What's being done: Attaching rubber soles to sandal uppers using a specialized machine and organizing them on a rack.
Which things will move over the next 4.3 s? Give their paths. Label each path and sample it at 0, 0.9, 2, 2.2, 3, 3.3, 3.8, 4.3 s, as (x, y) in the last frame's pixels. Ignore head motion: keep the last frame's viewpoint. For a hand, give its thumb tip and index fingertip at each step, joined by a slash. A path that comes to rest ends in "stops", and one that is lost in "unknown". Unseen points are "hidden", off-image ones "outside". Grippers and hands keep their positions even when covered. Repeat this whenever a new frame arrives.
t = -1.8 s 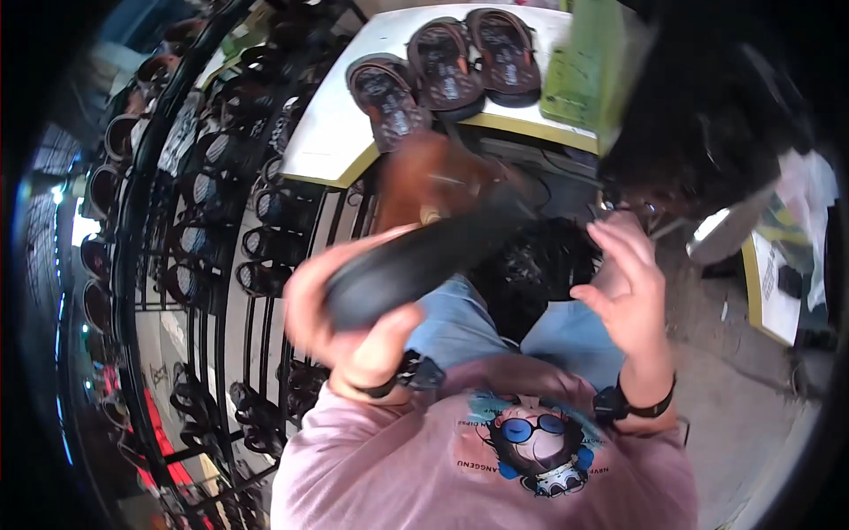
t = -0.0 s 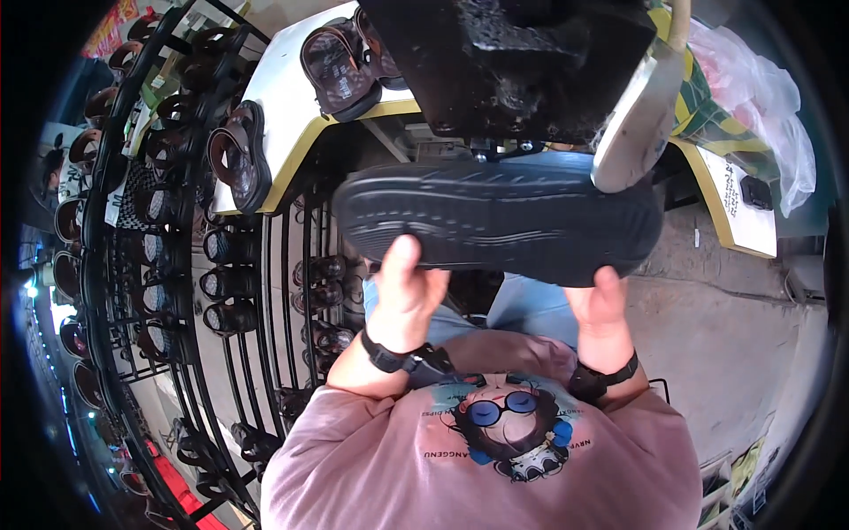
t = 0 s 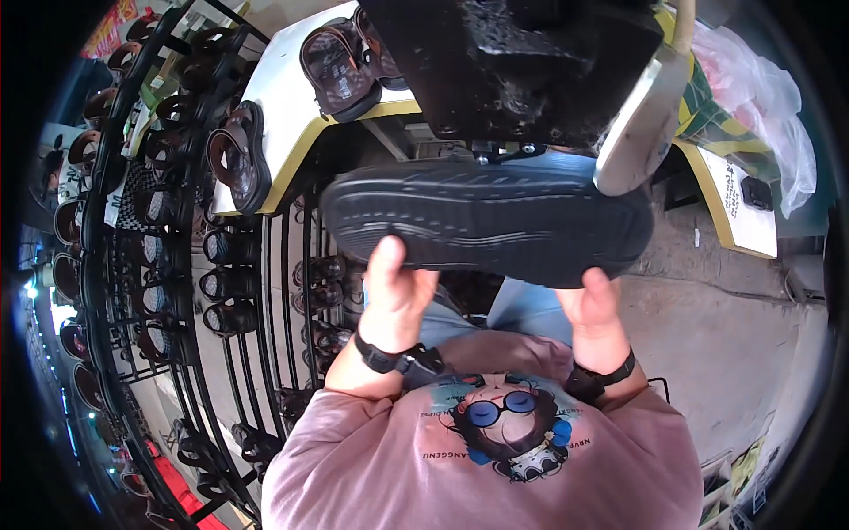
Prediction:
brown sandal with black sole: (487, 220) (483, 238) (520, 220) (468, 213) (492, 220) (496, 228) (279, 109) hidden
brown sandal with black sole: (338, 69) (338, 69) (338, 69) (338, 69) (338, 69) (338, 69) (338, 69) (302, 142)
left hand: (373, 248)/(401, 194) (461, 277)/(428, 217) (411, 236)/(425, 189) (317, 204)/(350, 161) (471, 238)/(460, 206) (435, 204)/(435, 172) (301, 157)/(303, 121) (333, 147)/(294, 132)
right hand: (591, 275)/(589, 211) (514, 244)/(528, 224) (534, 262)/(537, 219) (489, 252)/(489, 213) (506, 262)/(543, 193) (522, 246)/(541, 184) (532, 163)/(523, 161) (439, 204)/(457, 154)

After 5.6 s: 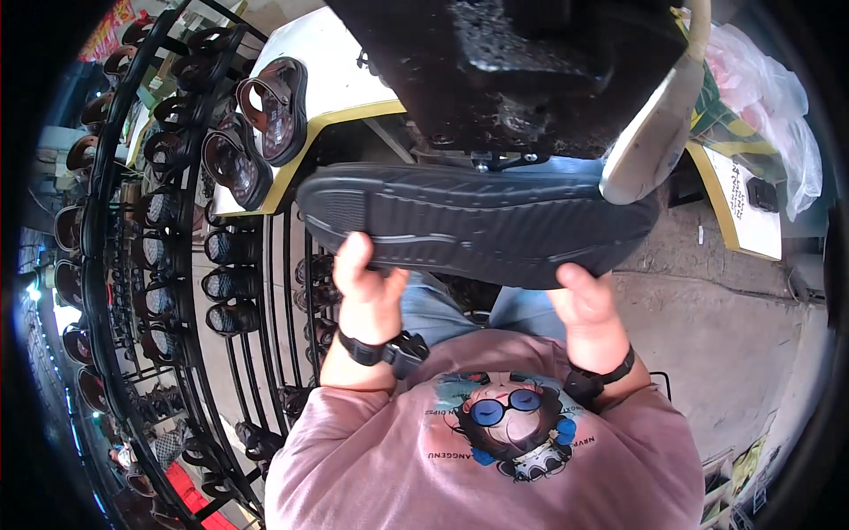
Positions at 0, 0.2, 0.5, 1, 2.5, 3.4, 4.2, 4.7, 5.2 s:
brown sandal with black sole: (478, 223) (438, 222) (448, 226) (497, 229) (493, 231) (321, 68) stops
brown sandal with black sole: (382, 46) (382, 46) (382, 46) (382, 46) (382, 46) (382, 46) (381, 338) (566, 240) (442, 225)
left hand: (327, 242)/(364, 181) (234, 162)/(235, 127) (415, 238)/(400, 186) (497, 261)/(485, 191) (479, 230)/(459, 195) (350, 119)/(347, 83) (461, 355)/(473, 272) (539, 246)/(536, 208) (293, 253)/(337, 185)
right hand: (560, 281)/(562, 212) (486, 271)/(488, 219) (439, 268)/(442, 210) (478, 216)/(519, 163) (477, 281)/(523, 201) (513, 242)/(520, 208) (492, 327)/(499, 249) (618, 303)/(590, 258) (536, 279)/(536, 213)

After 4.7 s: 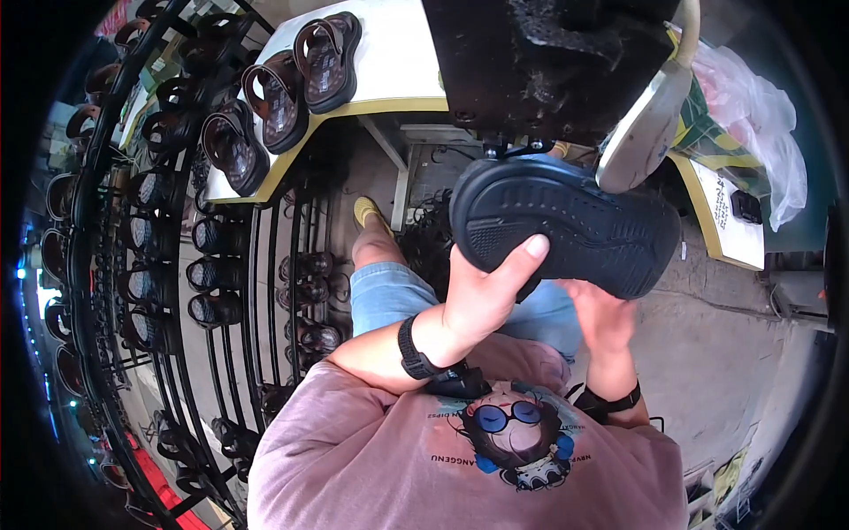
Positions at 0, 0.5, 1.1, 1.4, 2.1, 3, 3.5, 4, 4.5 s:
brown sandal with black sole: (564, 225) (442, 217) (468, 227) (508, 229) (515, 213) (500, 215) (549, 226) (507, 218) (429, 251)
left hand: (534, 238)/(531, 203) (289, 235)/(337, 173) (430, 251)/(404, 193) (498, 281)/(483, 208) (437, 242)/(445, 189) (488, 214)/(473, 187) (489, 221)/(507, 197) (451, 216)/(458, 194) (401, 199)/(385, 157)
right hand: (607, 299)/(578, 257) (527, 274)/(529, 213) (487, 242)/(506, 206) (520, 214)/(533, 189) (558, 258)/(550, 223) (472, 257)/(517, 196) (569, 251)/(598, 193) (517, 231)/(543, 178) (442, 261)/(467, 211)

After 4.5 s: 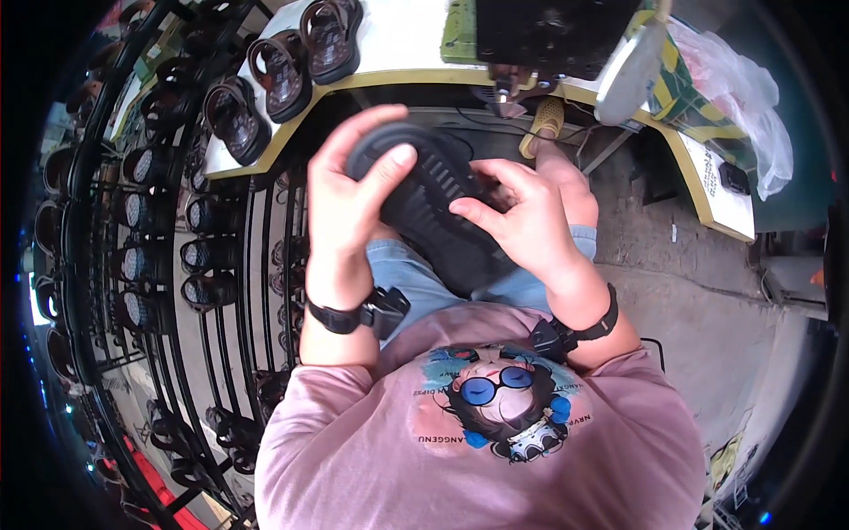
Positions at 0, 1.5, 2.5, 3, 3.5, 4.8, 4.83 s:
brown sandal with black sole: (237, 119) (267, 115) hidden hidden hidden hidden hidden
brown sandal with black sole: (281, 74) (338, 29) hidden hidden hidden hidden hidden
brown sandal with black sole: (332, 37) outside hidden hidden hidden hidden hidden
brown sandal with black sole: (435, 205) (247, 128) hidden hidden hidden hidden hidden
left hand: (414, 144)/(398, 109) (271, 113)/(273, 106) (277, 287)/(273, 290) (335, 275)/(328, 278) (336, 281)/(336, 284) (290, 162)/(276, 143) (293, 167)/(279, 150)
right hand: (451, 210)/(472, 165) (363, 14)/outside (289, 219)/(282, 209) (324, 254)/(315, 234) (313, 245)/(309, 231) (485, 226)/(484, 219) (477, 224)/(476, 215)

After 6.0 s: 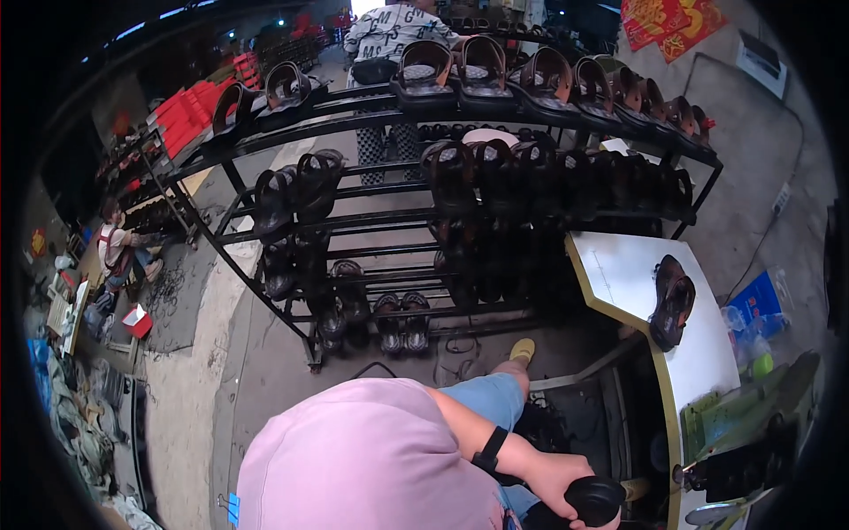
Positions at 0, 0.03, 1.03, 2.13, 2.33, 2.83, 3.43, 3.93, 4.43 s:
brown sandal with black sole: (596, 500) (596, 499) (596, 507) (639, 520) (642, 514) (652, 454) (647, 477) (646, 486) (631, 484)
left hand: (569, 515)/(590, 501) (571, 512)/(590, 499) (571, 519)/(594, 506) (632, 516)/(646, 506) (637, 498)/(650, 487) (648, 374)/(667, 367) (625, 459)/(640, 438) (617, 480)/(636, 455) (617, 439)/(624, 423)
right hand: (573, 512)/(616, 490) (573, 513)/(617, 491) (586, 529)/(620, 502) outside outside (610, 504)/(638, 492) (645, 473)/(654, 475) (660, 473)/(680, 484) (612, 503)/(634, 490)

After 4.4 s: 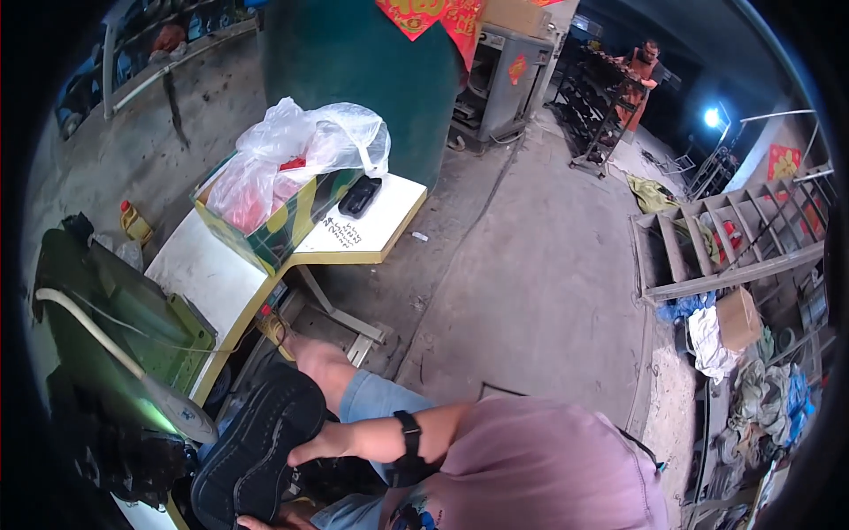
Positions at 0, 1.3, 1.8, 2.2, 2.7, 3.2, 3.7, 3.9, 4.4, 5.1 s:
brown sandal with black sole: (259, 444) (256, 474) hidden outside stops
brown sandal with black sole: (136, 482) (136, 482) (136, 482) (134, 484) (268, 522) (268, 446) (258, 474) (250, 493) (256, 465) (253, 456)
left hand: (252, 506)/(235, 494) (260, 497)/(245, 487) outside (174, 491)/(155, 477) outside/(250, 508) (276, 461)/(256, 442) outside/(226, 521) outside/(180, 526) (251, 496)/(216, 482) (270, 477)/(235, 452)
right hand: (288, 460)/(259, 433) (281, 466)/(245, 430) (300, 459)/(272, 442) (298, 470)/(276, 462) (315, 512)/(252, 461) (372, 460)/(332, 452) (313, 463)/(279, 432) (292, 492)/(257, 462) (266, 469)/(252, 437) (234, 462)/(206, 401)

